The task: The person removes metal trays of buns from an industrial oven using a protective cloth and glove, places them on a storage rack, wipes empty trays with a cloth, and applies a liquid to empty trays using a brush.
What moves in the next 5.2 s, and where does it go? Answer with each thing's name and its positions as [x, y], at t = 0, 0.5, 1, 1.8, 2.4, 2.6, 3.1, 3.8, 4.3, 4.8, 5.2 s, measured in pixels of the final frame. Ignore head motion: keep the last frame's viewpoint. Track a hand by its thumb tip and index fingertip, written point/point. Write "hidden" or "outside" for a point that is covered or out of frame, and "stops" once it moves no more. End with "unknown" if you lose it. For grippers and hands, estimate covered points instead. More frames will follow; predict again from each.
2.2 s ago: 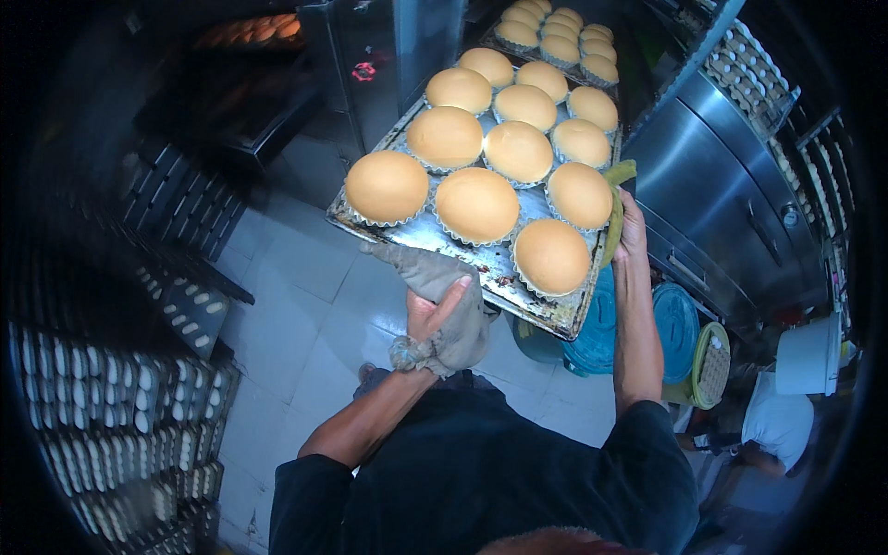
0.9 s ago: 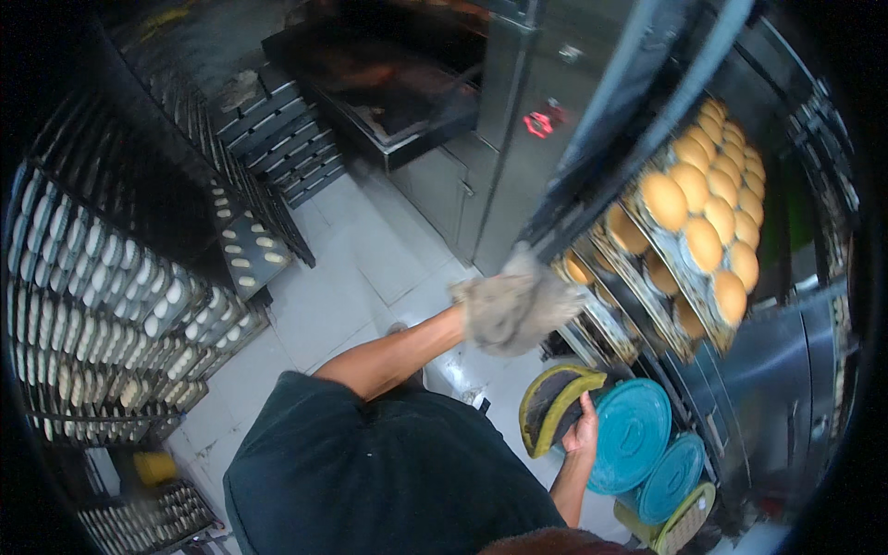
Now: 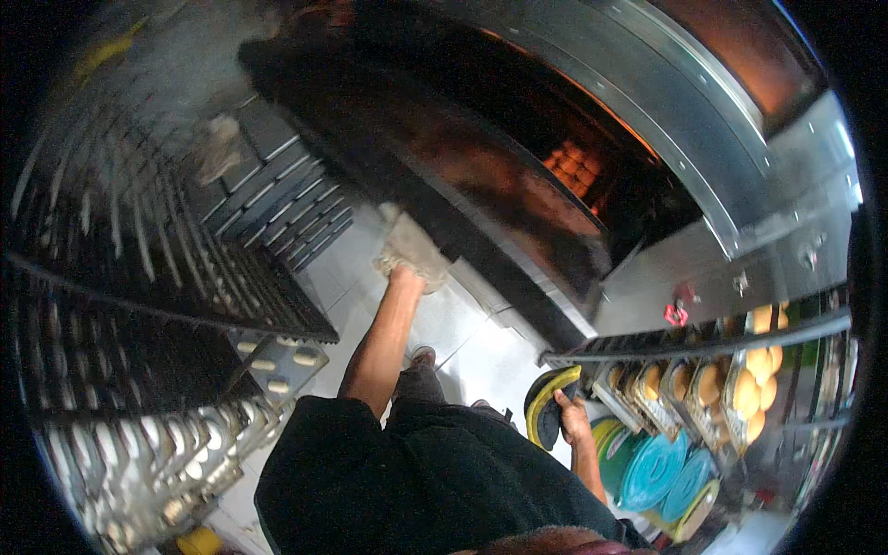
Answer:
yellow-edged dark cloth pad: [548, 405] [550, 381] [506, 369] [333, 375] [359, 543] outside outside outside outside outside outside
steel oven door: [430, 201] [539, 144] [545, 161] hidden hidden hidden hidden hidden hidden hidden hidden
left hand: [451, 237]/[438, 209] [538, 128]/[550, 115] [508, 345]/[499, 325] [317, 422]/[299, 428] outside outside outside [605, 525]/[600, 525] outside outside outside
right hand: [557, 390]/[549, 392] [553, 371]/[553, 373] [526, 318]/[488, 320] [291, 354]/[299, 374] [321, 547]/[331, 554] outside outside outside unknown

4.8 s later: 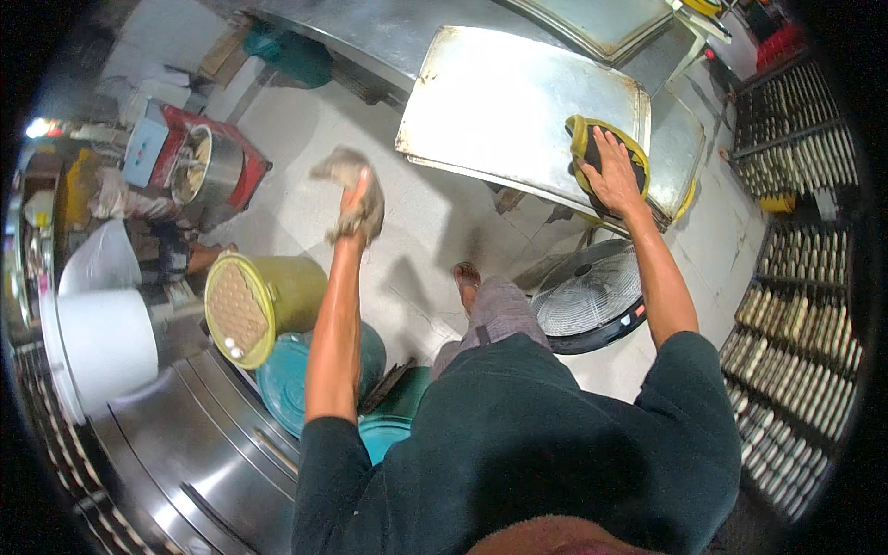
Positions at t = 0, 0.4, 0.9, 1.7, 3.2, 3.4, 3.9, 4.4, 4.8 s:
yellow-edged dark cloth pad: [608, 164] [509, 148] [507, 161] [588, 152] [620, 224] [614, 229] [608, 213] [448, 115] [653, 185]
empty metal baking tray: [524, 118] [524, 118] [521, 113] [519, 115] [497, 112] [496, 104] [488, 94] [509, 89] [444, 97]
left hand: [357, 176]/[366, 182] [429, 114]/[428, 122] [441, 119]/[443, 125] [445, 124]/[446, 135] [394, 100]/[401, 117] [368, 88]/[384, 99] [380, 102]/[387, 104] [402, 97]/[410, 112] [325, 117]/[340, 127]
right hand: [582, 164]/[595, 132] [482, 153]/[505, 125] [503, 172]/[518, 143] [561, 144]/[574, 134] [619, 200]/[616, 219] [614, 201]/[610, 216] [606, 190]/[616, 202] [439, 118]/[450, 108] [657, 171]/[654, 179]

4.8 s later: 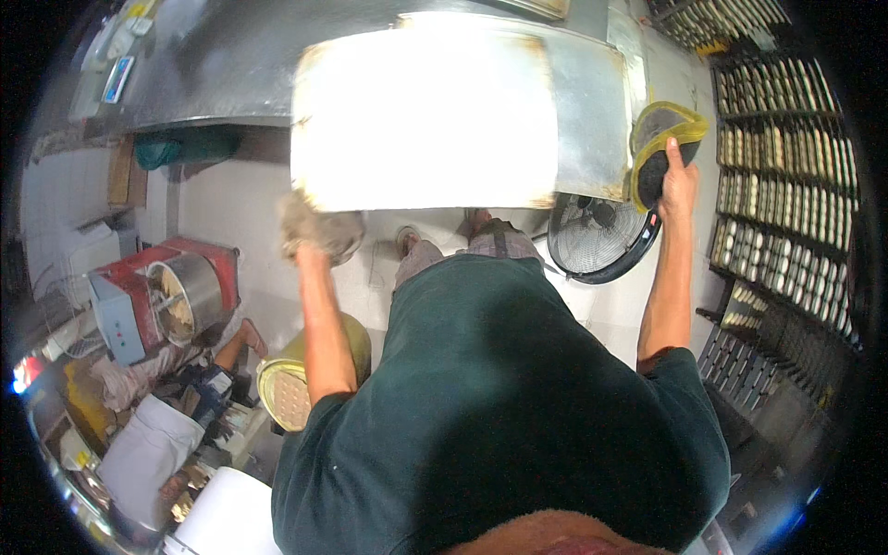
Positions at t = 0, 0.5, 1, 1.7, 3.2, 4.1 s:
yellow-edged dark cloth pad: [662, 150] [586, 150] [629, 154] [686, 191] [534, 225] [483, 203]
empty metal baking tray: [423, 122] [391, 132] [470, 122] [561, 132] [629, 68] [629, 68]
small stack of empty metal trays: [583, 118] [583, 118] [583, 118] [583, 118] [403, 112] [372, 102]
left hand: [300, 196]/[320, 196] [271, 231]/[276, 233] [337, 190]/[339, 197] [340, 192]/[363, 192] [333, 172]/[356, 174] [255, 154]/[277, 149]
right hand: [665, 139]/[659, 140] [586, 132]/[581, 148] [623, 135]/[614, 137] [679, 168]/[677, 172] [545, 209]/[543, 213] [485, 180]/[484, 188]

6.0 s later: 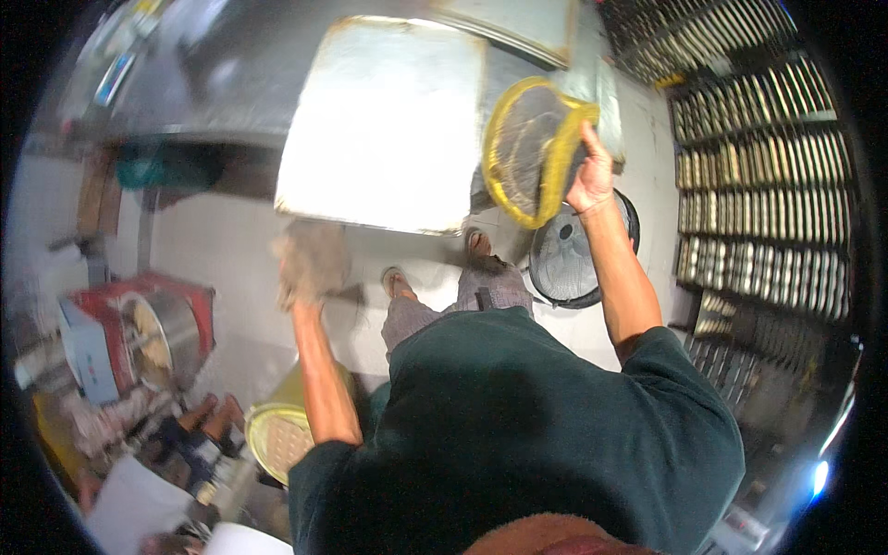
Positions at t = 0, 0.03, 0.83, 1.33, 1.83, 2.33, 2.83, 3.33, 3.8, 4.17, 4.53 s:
yellow-edged dark cloth pad: [534, 150] [562, 151] [652, 178] [613, 162] [613, 166] [624, 170] [637, 178] [633, 169] [639, 176] [676, 173] [654, 117]
empty metal baking tray: [604, 97] [604, 97] [604, 97] [604, 97] [604, 97] [605, 110] [604, 122] [600, 121] [605, 127] [622, 101] [622, 101]
tall stack of empty metal trays: [605, 111] [605, 111] [605, 111] [605, 111] [598, 112] [603, 116] [604, 125] [605, 121] [613, 124] [630, 132] [630, 132]
left hand: [293, 237]/[302, 232] [295, 236]/[305, 230] [601, 163]/[598, 171] [563, 177]/[565, 181] [551, 184]/[542, 175] [539, 141]/[546, 145] [541, 148]/[521, 159] [560, 127]/[537, 147] [571, 115]/[560, 134] [635, 106]/[631, 125] [599, 88]/[615, 99]
right hand: [587, 123]/[558, 119] [613, 130]/[584, 121] [655, 167]/[651, 174] [610, 153]/[618, 161] [611, 156]/[613, 164] [621, 165]/[620, 165] [636, 171]/[627, 176] [630, 163]/[621, 167] [641, 166]/[633, 172] [694, 176]/[683, 170] [632, 149]/[626, 138]

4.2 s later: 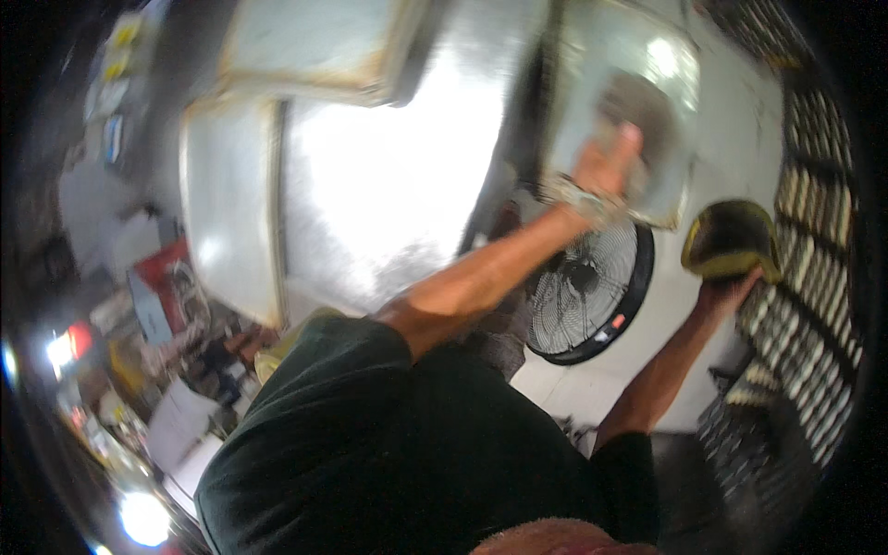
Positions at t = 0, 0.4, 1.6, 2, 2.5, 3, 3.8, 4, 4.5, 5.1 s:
yellow-edged dark cloth pad: [730, 243] [625, 186] [283, 343] [220, 361] [718, 379] [728, 236] [338, 219] [337, 213] [299, 222] [299, 222]
small stack of empty metal trays: [232, 208] [232, 208] [232, 285] [171, 300] [631, 185] [647, 117] [538, 185] stops
left hand: [625, 124]/[628, 155] [265, 261]/[335, 249] [266, 356]/[259, 345] [209, 368]/[206, 367] [480, 270]/[497, 261] [579, 227]/[588, 230] [216, 334]/[221, 318] [205, 327]/[204, 312] [152, 280]/[161, 267] [123, 186]/[127, 184]
right hand: [755, 269]/[746, 239] [557, 244]/[570, 208] [288, 325]/[305, 312] [237, 345]/[244, 316] [704, 359]/[710, 335] [724, 223]/[723, 230] [361, 232]/[354, 174] [346, 225]/[351, 165] [177, 176]/[173, 149] [129, 111]/[121, 101]

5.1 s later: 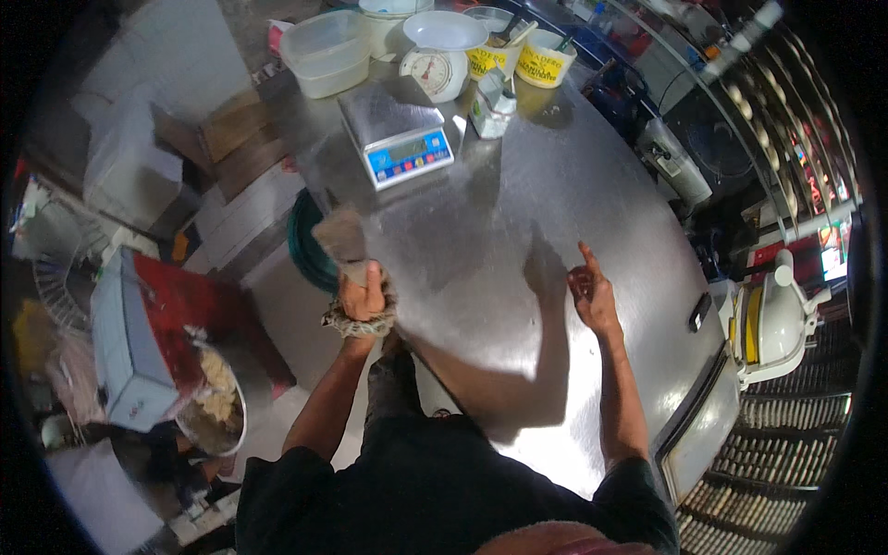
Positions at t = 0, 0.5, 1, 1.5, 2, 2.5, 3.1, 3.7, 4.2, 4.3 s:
yellow-labelled plastic tub with brushes: [493, 49] [493, 49] [509, 72] [559, 124] [596, 191] [611, 258] [630, 513] stops
left hand: [371, 270]/[368, 268] [399, 266]/[376, 242] [396, 273]/[375, 246] [391, 271]/[376, 247] [369, 270]/[359, 238] [585, 209]/[588, 212] [604, 471]/[594, 461] [555, 551]/[548, 538] outside outside
right hand: [571, 277]/[579, 245] [527, 81]/[523, 53] [546, 100]/[544, 75] [584, 172]/[592, 145] [603, 255]/[621, 224] [620, 325]/[644, 305] [615, 548]/[639, 552] [610, 536]/[627, 528] outside outside

